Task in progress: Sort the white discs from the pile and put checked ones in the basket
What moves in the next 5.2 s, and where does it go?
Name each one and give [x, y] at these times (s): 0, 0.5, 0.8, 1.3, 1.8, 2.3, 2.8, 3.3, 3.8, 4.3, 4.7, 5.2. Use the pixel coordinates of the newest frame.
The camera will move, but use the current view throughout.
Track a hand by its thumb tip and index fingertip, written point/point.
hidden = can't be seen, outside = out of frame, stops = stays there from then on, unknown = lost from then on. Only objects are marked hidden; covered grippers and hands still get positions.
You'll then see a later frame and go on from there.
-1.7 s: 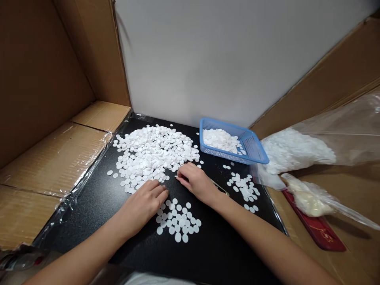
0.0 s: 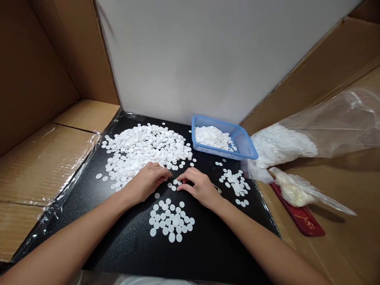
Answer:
metal thread snips: [217, 188] [217, 188] [217, 188] [209, 179] [213, 177] [219, 170] [231, 168] [205, 181] [198, 182] [196, 184] [195, 186] [195, 187]
small white disc: hidden hidden hidden hidden hidden hidden hidden [190, 179] [190, 181] [191, 183] [190, 186] [190, 188]
left hand: [165, 176]/[170, 180] [166, 182]/[167, 189] [166, 179]/[168, 186] [166, 182]/[166, 187] [163, 185]/[165, 189] [177, 191]/[179, 192] [179, 190]/[178, 193] [194, 178]/[191, 172] [198, 181]/[193, 174] [198, 184]/[195, 175] [197, 187]/[194, 177] [196, 190]/[195, 180]
right hand: [176, 183]/[178, 182] [175, 188]/[176, 188] [175, 191]/[177, 191] [205, 174]/[204, 176] [209, 178]/[209, 175] [215, 172]/[209, 172] [222, 170]/[212, 157] [203, 185]/[194, 170] [202, 187]/[192, 172] [201, 188]/[191, 173] [202, 190]/[190, 177] [202, 190]/[189, 179]

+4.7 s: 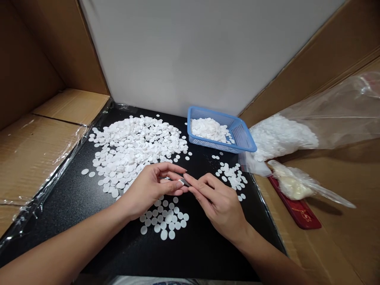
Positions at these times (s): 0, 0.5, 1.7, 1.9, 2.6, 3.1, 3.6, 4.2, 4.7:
metal thread snips: [186, 183] [188, 184] [213, 177] [213, 177] [213, 177] [213, 177] [211, 169] [215, 159] [189, 178]
small white disc: hidden hidden hidden hidden hidden [166, 191] [177, 177] [183, 177] [182, 178]
left hand: [188, 184]/[186, 173] [188, 187]/[187, 176] [165, 219]/[173, 183] [166, 233]/[176, 188] [172, 233]/[185, 217] [168, 192]/[165, 186] [182, 179]/[180, 176] [183, 177]/[187, 175] [190, 177]/[186, 179]
right hand: [194, 186]/[182, 173] [195, 187]/[181, 175] [172, 195]/[157, 193] [182, 186]/[171, 176] [169, 167]/[167, 171] [170, 181]/[172, 189] [210, 174]/[210, 169] [212, 162]/[209, 162] [195, 182]/[185, 168]

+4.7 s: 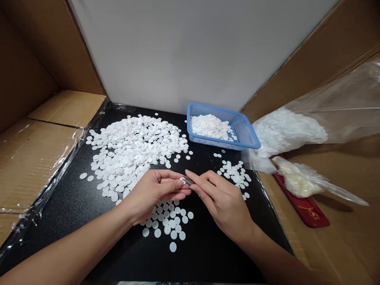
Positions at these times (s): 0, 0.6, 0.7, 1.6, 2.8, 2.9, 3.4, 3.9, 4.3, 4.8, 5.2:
metal thread snips: [189, 181] [189, 183] [189, 183] [188, 181] [188, 184] [187, 184] [212, 165] [219, 179] stops
left hand: [190, 179]/[187, 181] [191, 181]/[187, 183] [191, 181]/[187, 183] [187, 179]/[183, 178] [190, 182]/[187, 184] [190, 183]/[188, 186] [188, 204]/[187, 211] [149, 217]/[158, 222] [122, 229]/[132, 215] [134, 224]/[138, 198] [131, 224]/[138, 203]
right hand: [196, 184]/[185, 170] [196, 185]/[185, 173] [196, 186]/[185, 173] [192, 186]/[182, 170] [194, 187]/[183, 174] [194, 189]/[182, 175] [211, 166]/[212, 165] [168, 180]/[162, 181] [146, 181]/[145, 185] [168, 189]/[163, 192] [174, 193]/[170, 197]

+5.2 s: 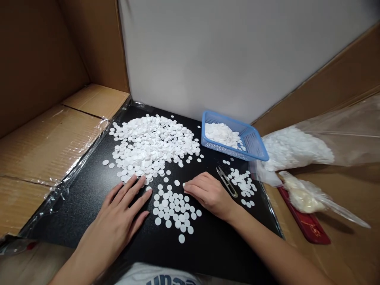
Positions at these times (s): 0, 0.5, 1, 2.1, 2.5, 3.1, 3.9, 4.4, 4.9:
left hand: [145, 209]/[153, 191] [143, 209]/[153, 196] [141, 209]/[151, 199] [137, 210]/[144, 200] [136, 211]/[143, 201] [135, 209]/[142, 201] [137, 211]/[143, 200] [137, 209]/[143, 200] [174, 227]/[180, 190]
right hand: [187, 188]/[183, 191] [182, 186]/[180, 190] [181, 188]/[181, 193] [166, 181]/[167, 183] [171, 178]/[172, 183] [168, 172]/[169, 175] [188, 178]/[184, 180] [179, 189]/[182, 192] [180, 189]/[183, 192]

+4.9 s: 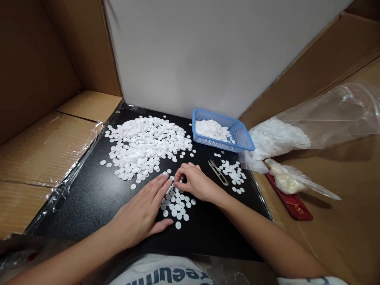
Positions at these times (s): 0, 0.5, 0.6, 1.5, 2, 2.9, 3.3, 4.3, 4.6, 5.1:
left hand: [170, 217]/[173, 182] [190, 227]/[193, 181] [190, 227]/[194, 183] [182, 225]/[187, 179] [190, 217]/[199, 206] [154, 198]/[161, 192] [156, 199]/[160, 188] [126, 186]/[129, 186] [134, 188]/[137, 192] [142, 185]/[144, 188]
right hand: [175, 183]/[177, 185] [235, 164]/[236, 165] [234, 166]/[232, 167] [213, 175]/[214, 178] [214, 167]/[212, 167] [162, 175]/[164, 179] [166, 171]/[166, 175] [156, 175]/[159, 176] [162, 177]/[164, 180] [163, 167]/[162, 170]

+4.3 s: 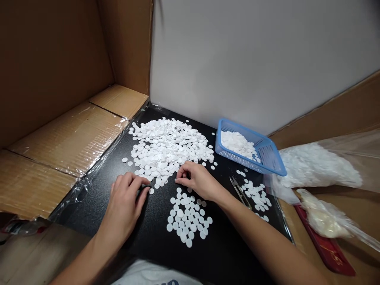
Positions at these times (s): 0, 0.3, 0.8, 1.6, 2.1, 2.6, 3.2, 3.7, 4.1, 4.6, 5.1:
left hand: [147, 186]/[149, 186] [154, 190]/[155, 194] [161, 187]/[163, 191] [165, 185]/[162, 192] [166, 188]/[166, 190] [163, 188]/[165, 188] [166, 185]/[167, 185] [167, 185]/[168, 185] stops
right hand: [176, 180]/[179, 181] [182, 183]/[184, 186] [184, 172]/[183, 176] [181, 177]/[182, 179] [179, 169]/[178, 170] [196, 182]/[196, 186] [205, 178]/[206, 181] [208, 182]/[201, 177] [210, 178]/[207, 180] [209, 184]/[209, 186] [208, 181]/[208, 186]

